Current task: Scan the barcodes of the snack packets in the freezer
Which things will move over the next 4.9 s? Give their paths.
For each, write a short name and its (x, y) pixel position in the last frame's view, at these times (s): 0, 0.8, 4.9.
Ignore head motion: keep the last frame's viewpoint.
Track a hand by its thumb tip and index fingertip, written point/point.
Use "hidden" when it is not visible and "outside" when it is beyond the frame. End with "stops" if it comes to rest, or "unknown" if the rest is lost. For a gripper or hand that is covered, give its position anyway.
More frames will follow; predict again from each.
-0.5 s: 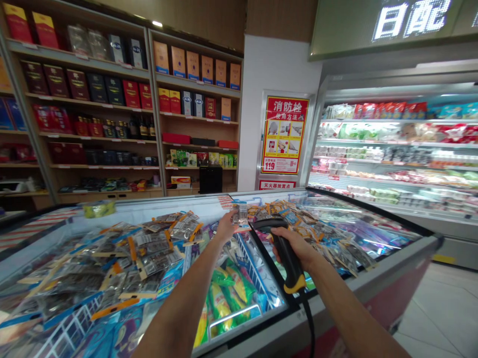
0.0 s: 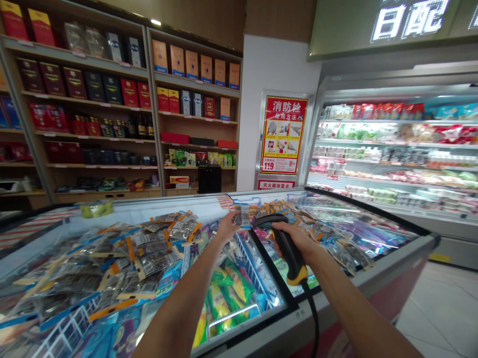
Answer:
black and yellow barcode scanner: (288, 248) (296, 243) hidden
blue-edged snack packet: (243, 216) (200, 212) hidden
left hand: (238, 226)/(240, 213) (199, 222)/(198, 210) (201, 225)/(202, 220)
right hand: (273, 225)/(273, 238) (287, 223)/(288, 233) unknown

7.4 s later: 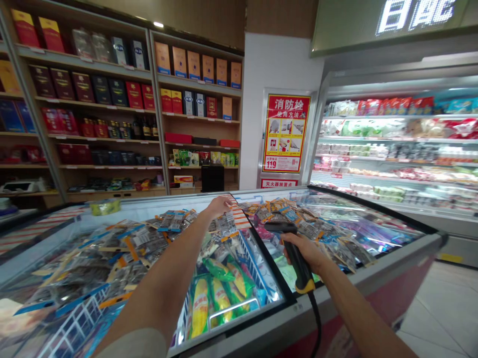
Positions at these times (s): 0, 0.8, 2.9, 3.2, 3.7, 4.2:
black and yellow barcode scanner: (294, 256) (330, 244) (285, 259) (280, 258) (282, 253) (285, 245)
orange-edged snack packet: hidden hidden hidden (237, 214) (239, 214) (220, 217)
right hand: (282, 236)/(283, 244) (320, 226)/(321, 234) (274, 237)/(274, 247) (270, 236)/(270, 246) (270, 231)/(269, 242) (276, 225)/(276, 236)

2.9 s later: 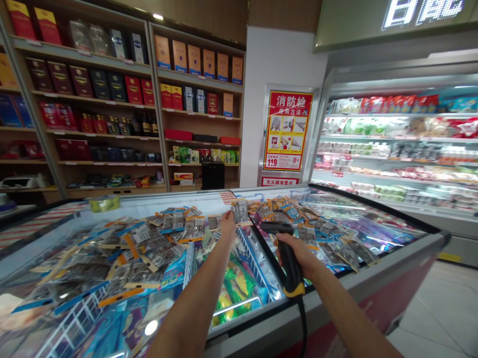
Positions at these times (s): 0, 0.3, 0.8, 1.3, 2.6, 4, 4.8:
black and yellow barcode scanner: (288, 258) (284, 257) (285, 252) (289, 243) (316, 248) (310, 256) (325, 255)
orange-edged snack packet: hidden (238, 211) (240, 211) (221, 215) hidden hidden hidden
orange-edged snack packet: hidden hidden hidden hidden (272, 241) (215, 230) hidden
right hand: (277, 235)/(276, 245) (273, 234)/(272, 244) (273, 229)/(272, 241) (278, 223)/(278, 234) (308, 228)/(307, 237) (295, 235)/(296, 243) (314, 236)/(314, 244)

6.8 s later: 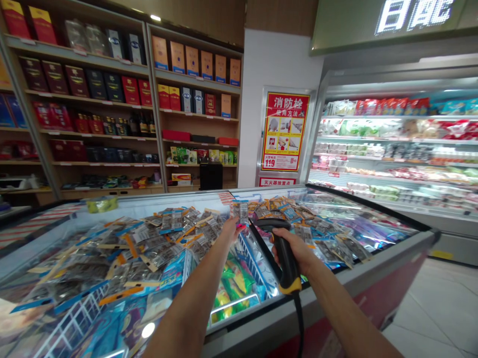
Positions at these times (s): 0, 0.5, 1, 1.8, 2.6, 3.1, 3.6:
black and yellow barcode scanner: (284, 255) (292, 242) (307, 242) (318, 248) (311, 254) (297, 257) (304, 252)
blue-edged snack packet: (239, 214) (224, 212) (194, 214) hidden hidden hidden hidden
blue-edged snack packet: hidden hidden hidden (272, 231) (272, 225) (248, 214) (236, 214)
left hand: (239, 216)/(239, 214) (225, 211)/(224, 212) (206, 212)/(202, 202) (275, 232)/(275, 232) (267, 231)/(266, 212) (244, 221)/(247, 202) (227, 217)/(232, 202)
right hand: (274, 231)/(273, 242) (284, 224)/(284, 233) (299, 227)/(301, 234) (310, 231)/(310, 239) (301, 234)/(300, 242) (287, 236)/(285, 246) (293, 231)/(292, 240)

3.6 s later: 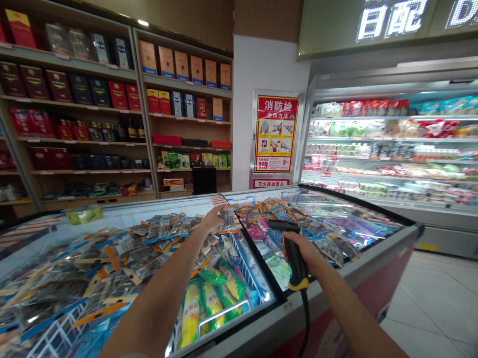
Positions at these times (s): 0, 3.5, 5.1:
black and yellow barcode scanner: (294, 255) (287, 235) (324, 237)
left hand: (218, 222)/(223, 206) (173, 225)/(174, 220) (276, 222)/(271, 213)
right hand: (283, 234)/(282, 242) (281, 218)/(280, 226) (318, 220)/(316, 227)

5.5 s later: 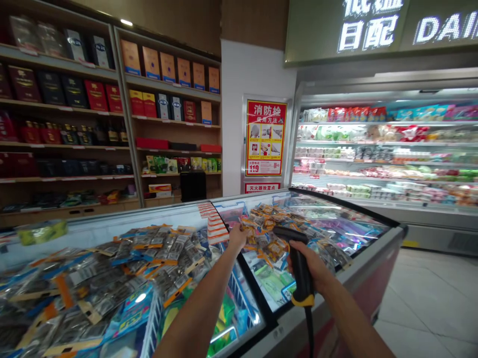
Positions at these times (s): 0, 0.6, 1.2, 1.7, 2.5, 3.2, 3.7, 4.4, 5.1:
black and yellow barcode scanner: (300, 265) (266, 272) (264, 271) (281, 268) (263, 264) (265, 277) (261, 279) (294, 255) (303, 266)
orange-edged snack packet: (249, 235) (219, 236) (223, 238) (236, 248) (228, 252) (213, 240) (211, 234) (179, 241) hidden
left hand: (251, 228)/(248, 223) (213, 225)/(221, 233) (227, 230)/(224, 231) (239, 254)/(239, 250) (225, 247)/(223, 241) (212, 227)/(217, 220) (213, 211)/(215, 208) (189, 225)/(194, 216) (265, 249)/(260, 237)
right hand: (290, 241)/(290, 251) (257, 246)/(256, 257) (258, 246)/(256, 256) (273, 244)/(271, 255) (256, 241)/(255, 252) (250, 259)/(253, 269) (248, 262)/(250, 270) (285, 238)/(287, 247) (293, 246)/(294, 255)

